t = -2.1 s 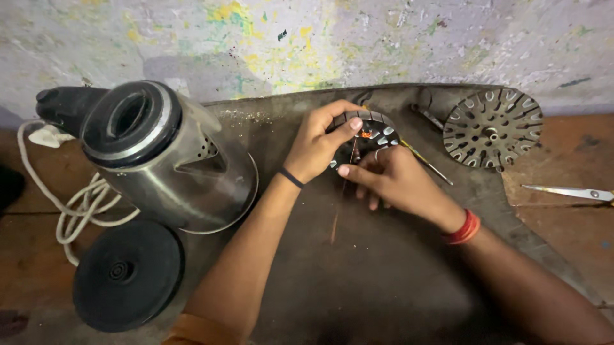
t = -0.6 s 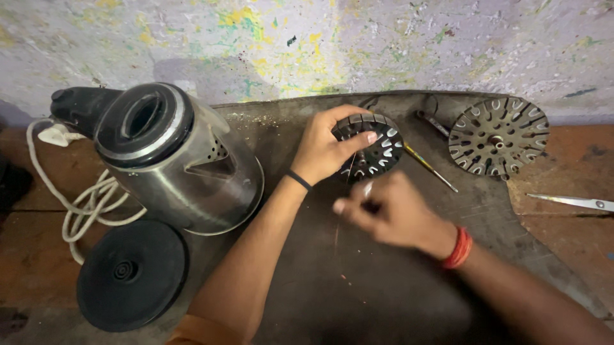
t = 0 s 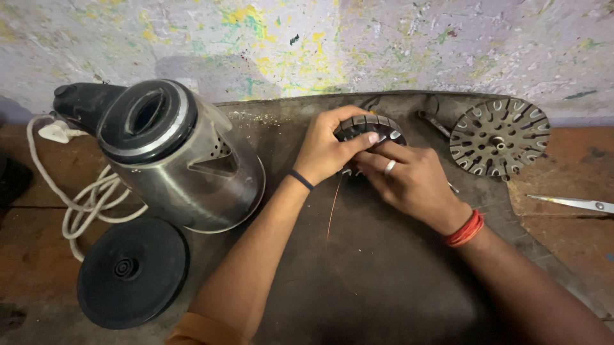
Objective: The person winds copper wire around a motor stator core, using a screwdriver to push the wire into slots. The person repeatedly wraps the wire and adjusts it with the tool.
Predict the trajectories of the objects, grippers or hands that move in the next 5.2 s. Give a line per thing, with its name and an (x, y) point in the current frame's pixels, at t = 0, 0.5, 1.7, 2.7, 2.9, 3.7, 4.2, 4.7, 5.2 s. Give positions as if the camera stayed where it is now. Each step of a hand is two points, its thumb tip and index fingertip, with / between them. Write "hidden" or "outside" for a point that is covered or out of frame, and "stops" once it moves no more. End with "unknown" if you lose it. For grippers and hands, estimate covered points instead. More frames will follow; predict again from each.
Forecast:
thin copper wire: (336, 196) (342, 197) (358, 172) (332, 197) (356, 197) (372, 177) (363, 184) (370, 177) (376, 190)
left hand: (374, 137)/(373, 120) (374, 134)/(374, 120) (374, 132)/(373, 119) (360, 132)/(372, 125) (356, 127)/(367, 120) (391, 170)/(381, 136) (382, 136)/(379, 129) (378, 149)/(378, 131) (387, 154)/(378, 127)
right hand: (364, 170)/(359, 158) (369, 172)/(359, 158) (366, 245)/(355, 229) (369, 166)/(364, 154) (372, 169)/(380, 168) (395, 135)/(399, 157) (396, 141)/(399, 144) (401, 137)/(403, 130) (411, 127)/(410, 126)

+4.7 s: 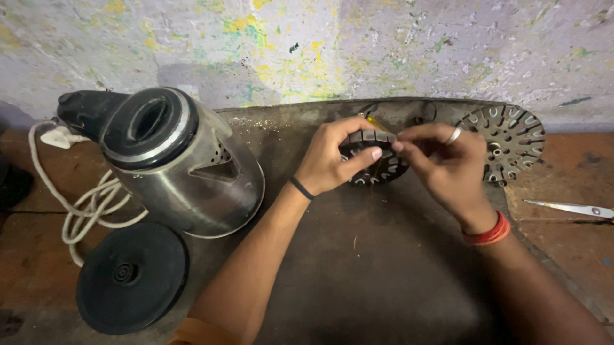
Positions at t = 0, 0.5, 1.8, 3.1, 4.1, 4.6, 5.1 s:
thin copper wire: (370, 182) (376, 195) (381, 177) (349, 198) (358, 204) (363, 206) (357, 197)
left hand: (377, 154)/(377, 138) (387, 160)/(377, 133) (381, 161)/(397, 131) (359, 139)/(355, 135) (368, 147)/(363, 133) (376, 148)/(368, 136) (368, 145)/(362, 137)
right hand: (400, 143)/(402, 136) (410, 133)/(409, 132) (407, 136)/(404, 127) (357, 182)/(370, 181) (358, 176)/(367, 195) (364, 168)/(376, 190) (384, 154)/(384, 147)

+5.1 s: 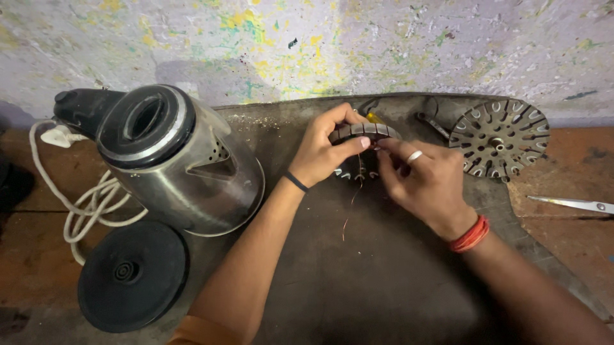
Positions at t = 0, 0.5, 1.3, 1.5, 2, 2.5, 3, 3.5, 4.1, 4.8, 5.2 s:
thin copper wire: (356, 195) (357, 195) (356, 197) (356, 202) (363, 210) (368, 228) (358, 170) (345, 188) (343, 190) (338, 191) (340, 203)
left hand: (368, 142)/(361, 133) (356, 144)/(376, 124) (352, 134)/(366, 133) (358, 134)/(362, 131) (365, 132)/(361, 136) (366, 133)/(365, 136) (360, 120)/(370, 112) (353, 111)/(361, 107) (367, 135)/(367, 111) (363, 131)/(363, 108) (374, 153)/(378, 126)
right hand: (383, 151)/(384, 143) (378, 152)/(381, 146) (369, 159)/(373, 158) (355, 175)/(363, 173) (356, 177)/(355, 179) (355, 190)/(357, 192) (360, 193)/(357, 193) (351, 248)/(348, 248) (333, 264)/(356, 261) (337, 238)/(343, 235) (350, 224)/(348, 223)

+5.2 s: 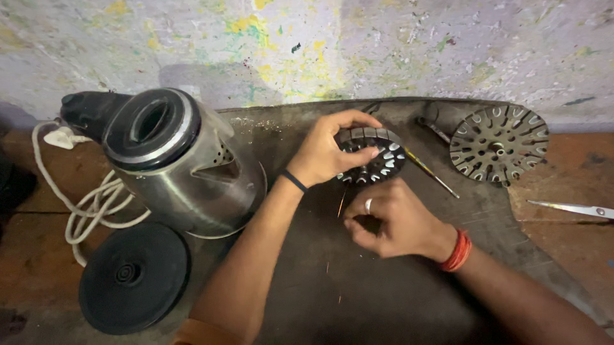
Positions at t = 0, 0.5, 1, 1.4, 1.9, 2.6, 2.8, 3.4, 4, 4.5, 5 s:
dark stator core with white slot liners: (370, 156) (369, 153) (367, 149) (360, 148) (360, 147) (364, 148) (363, 148) (367, 149) (372, 155) stops
thin copper wire: (342, 203) (349, 197) (349, 207) (345, 207) (351, 204) (353, 188) (351, 190) (368, 186) (365, 185) (349, 199) (366, 194)
left hand: (375, 154)/(379, 128) (369, 151)/(379, 130) (365, 139)/(370, 116) (356, 131)/(361, 110) (347, 129)/(363, 114) (358, 136)/(372, 117) (356, 135)/(370, 117) (362, 143)/(370, 117) (376, 143)/(384, 126) (382, 139)/(381, 108) (381, 138)/(390, 118)
right hand: (351, 225)/(349, 223) (358, 184)/(351, 173) (352, 203)/(356, 199) (348, 303)/(330, 295) (369, 170)/(359, 154) (367, 168)/(375, 162) (368, 179)/(377, 172) (384, 164)/(396, 166) (409, 127)/(403, 150) (405, 133)/(411, 136) (406, 134)/(415, 129)

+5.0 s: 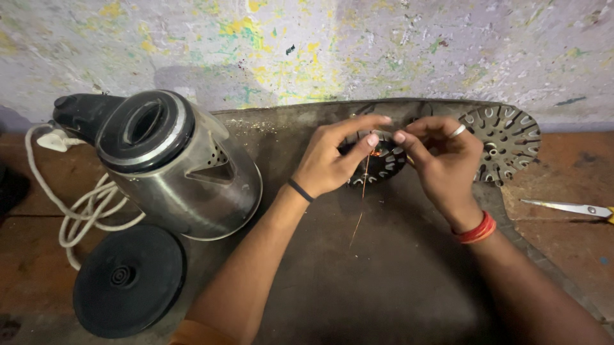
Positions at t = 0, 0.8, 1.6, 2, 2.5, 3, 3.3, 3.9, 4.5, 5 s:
dark stator core with white slot liners: (372, 156) (373, 155) (369, 153) (371, 155) (371, 154) (371, 153) (367, 155) stops
thin copper wire: (364, 195) (361, 202) (359, 202) (363, 204) (362, 206) (361, 207) (353, 216) (344, 209) (336, 207) (336, 211)
left hand: (377, 139)/(386, 119) (378, 157)/(382, 126) (367, 146)/(370, 121) (366, 145)/(368, 125) (367, 148)/(369, 127) (369, 150)/(373, 128) (367, 149)/(363, 132) (365, 145)/(355, 130) (366, 151)/(356, 129) (366, 152)/(359, 127)
right hand: (402, 134)/(411, 130) (404, 130)/(395, 128) (386, 149)/(390, 127) (382, 151)/(382, 129) (392, 144)/(383, 131) (387, 154)/(381, 139) (381, 159)/(374, 143) (384, 156)/(390, 159) (333, 225)/(339, 231) (333, 241)/(342, 242)

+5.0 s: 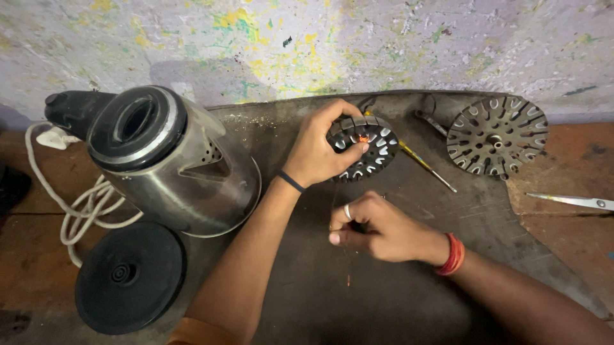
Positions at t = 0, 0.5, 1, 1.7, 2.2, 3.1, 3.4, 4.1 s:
thin copper wire: (334, 206) (358, 167) (354, 234) (364, 211) (362, 204) (356, 240) (349, 163) (332, 193)
left hand: (364, 146)/(357, 121) (356, 135)/(358, 128) (360, 130)/(373, 122) (359, 129)/(368, 121) (357, 130)/(365, 123) (364, 131)/(356, 129) (356, 124)/(359, 118) (357, 125)/(347, 131)
right hand: (331, 236)/(340, 238) (341, 184)/(345, 194) (358, 170)/(352, 173) (371, 152)/(374, 146) (366, 158)/(368, 153) (363, 172)/(363, 168) (353, 210)/(340, 210) (415, 151)/(427, 147)

